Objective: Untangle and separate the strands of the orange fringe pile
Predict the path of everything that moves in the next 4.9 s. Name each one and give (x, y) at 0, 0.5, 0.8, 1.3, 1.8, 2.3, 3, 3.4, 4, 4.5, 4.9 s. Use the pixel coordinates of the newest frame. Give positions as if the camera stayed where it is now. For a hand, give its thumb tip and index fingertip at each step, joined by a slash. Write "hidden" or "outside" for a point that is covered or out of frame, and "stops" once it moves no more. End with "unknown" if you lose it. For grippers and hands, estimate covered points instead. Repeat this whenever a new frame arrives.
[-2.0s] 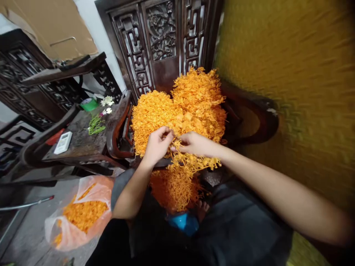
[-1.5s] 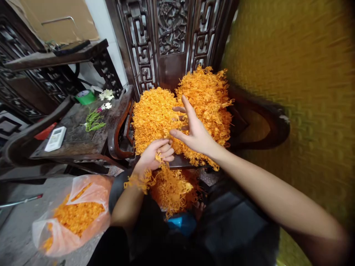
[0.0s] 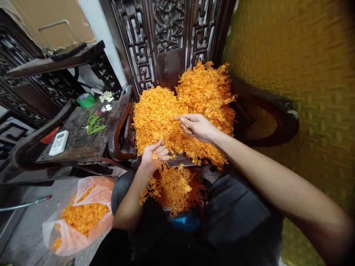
orange branching plastic sprig: (160, 171) (157, 168) (152, 178) (157, 171) (148, 176) (156, 170) (156, 171) (165, 160) (167, 153) (165, 151) (166, 154)
left hand: (163, 141)/(162, 145) (167, 146)/(163, 149) (164, 148)/(159, 153) (166, 147)/(162, 151) (155, 145)/(151, 149) (165, 148)/(163, 154) (167, 149)/(166, 156) (156, 133)/(157, 136) (164, 141)/(160, 139) (170, 146)/(162, 139) (162, 141)/(160, 137)
right hand: (177, 117)/(174, 123) (174, 139)/(179, 142) (187, 122)/(186, 125) (168, 141)/(172, 143) (182, 125)/(179, 127) (175, 129)/(175, 130) (164, 135)/(164, 138) (181, 112)/(181, 119) (163, 141)/(168, 145) (163, 138)/(171, 144) (182, 113)/(180, 118)

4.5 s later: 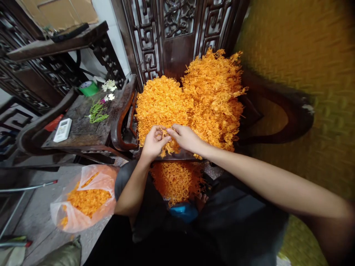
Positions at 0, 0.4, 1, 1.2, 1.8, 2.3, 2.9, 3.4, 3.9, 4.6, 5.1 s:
orange branching plastic sprig: (167, 143) (168, 146) (172, 149) (171, 149) (158, 159) (181, 145) (162, 139) (172, 137) (169, 138) (164, 143) (155, 140)
left hand: (173, 138)/(165, 130) (165, 132)/(163, 128) (177, 139)/(170, 134) (176, 140)/(166, 136) (172, 140)/(174, 143) (178, 149)/(176, 151) (174, 134)/(172, 135) (163, 127)/(165, 134) (161, 134)/(158, 147) (154, 133)/(151, 148) (151, 143)/(148, 153)
right hand: (165, 130)/(174, 136) (187, 104)/(184, 110) (172, 131)/(177, 134) (175, 124)/(178, 127) (173, 128)/(180, 136) (185, 128)/(188, 131) (188, 121)/(185, 121) (179, 116)/(181, 127) (171, 115)/(171, 127) (174, 118)/(174, 122) (162, 133)/(172, 139)

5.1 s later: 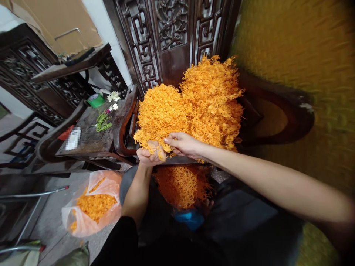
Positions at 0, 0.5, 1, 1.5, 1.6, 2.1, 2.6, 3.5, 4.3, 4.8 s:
orange branching plastic sprig: (154, 146) (150, 149) (157, 145) (156, 143) (139, 149) (140, 141) (151, 142) hidden (169, 146) (164, 146)
left hand: (149, 149)/(148, 159) (151, 155)/(150, 160) (160, 151)/(153, 159) (156, 148)/(150, 157) (147, 150)/(143, 159) (147, 140)/(145, 150) (161, 139)/(157, 150) unknown
right hand: (160, 139)/(170, 144) (160, 159)/(162, 152) (178, 128)/(176, 128) (181, 119)/(178, 120) (188, 116)/(186, 118) (177, 137)/(174, 132) (169, 133)/(169, 135) (184, 115)/(192, 118) (177, 145)/(181, 148) (181, 150)/(183, 152)

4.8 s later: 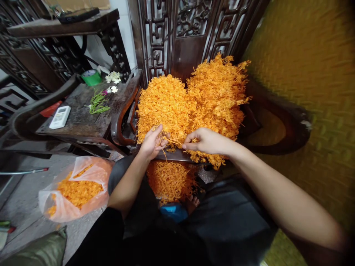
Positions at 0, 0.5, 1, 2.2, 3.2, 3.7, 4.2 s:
orange branching plastic sprig: (165, 140) (171, 140) (167, 139) (175, 141) (172, 144) (183, 152) (178, 150)
left hand: (165, 125)/(162, 131) (173, 131)/(166, 133) (173, 135)/(162, 138) (177, 144)/(170, 150) (169, 142)/(167, 148) (173, 153)/(175, 157) (166, 150)/(165, 155)
right hand: (182, 147)/(183, 149) (181, 135)/(182, 135) (202, 117)/(198, 115) (179, 125)/(182, 113) (201, 110)/(200, 107) (194, 150)/(188, 151) unknown

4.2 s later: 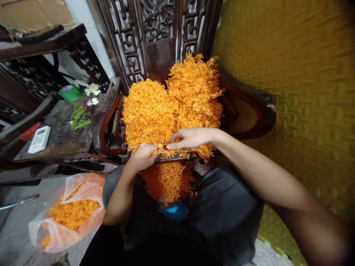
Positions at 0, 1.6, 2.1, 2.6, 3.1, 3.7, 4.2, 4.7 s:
orange branching plastic sprig: (166, 151) (144, 139) (141, 139) (152, 137) (154, 137) (164, 142) (164, 148) (165, 148)
left hand: (155, 153)/(155, 158) (142, 130)/(143, 135) (140, 132)/(143, 137) (149, 130)/(151, 133) (153, 131)/(150, 136) (164, 142)/(159, 145) (163, 145)/(158, 148) (163, 151)/(161, 155)

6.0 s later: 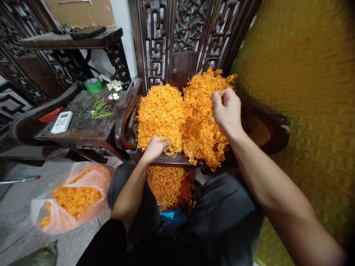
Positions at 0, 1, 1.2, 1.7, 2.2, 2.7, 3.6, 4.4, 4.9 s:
orange branching plastic sprig: hidden (167, 146) (172, 146) (170, 141) (173, 143) (171, 145) (160, 142) (173, 181) hidden
right hand: (200, 99)/(200, 109) (209, 95)/(209, 101) (190, 121)/(187, 121) (176, 134)/(172, 138) (196, 111)/(194, 114) (173, 136)/(175, 139) (174, 94)/(177, 92) (158, 91)/(162, 84) (222, 118)/(223, 118)

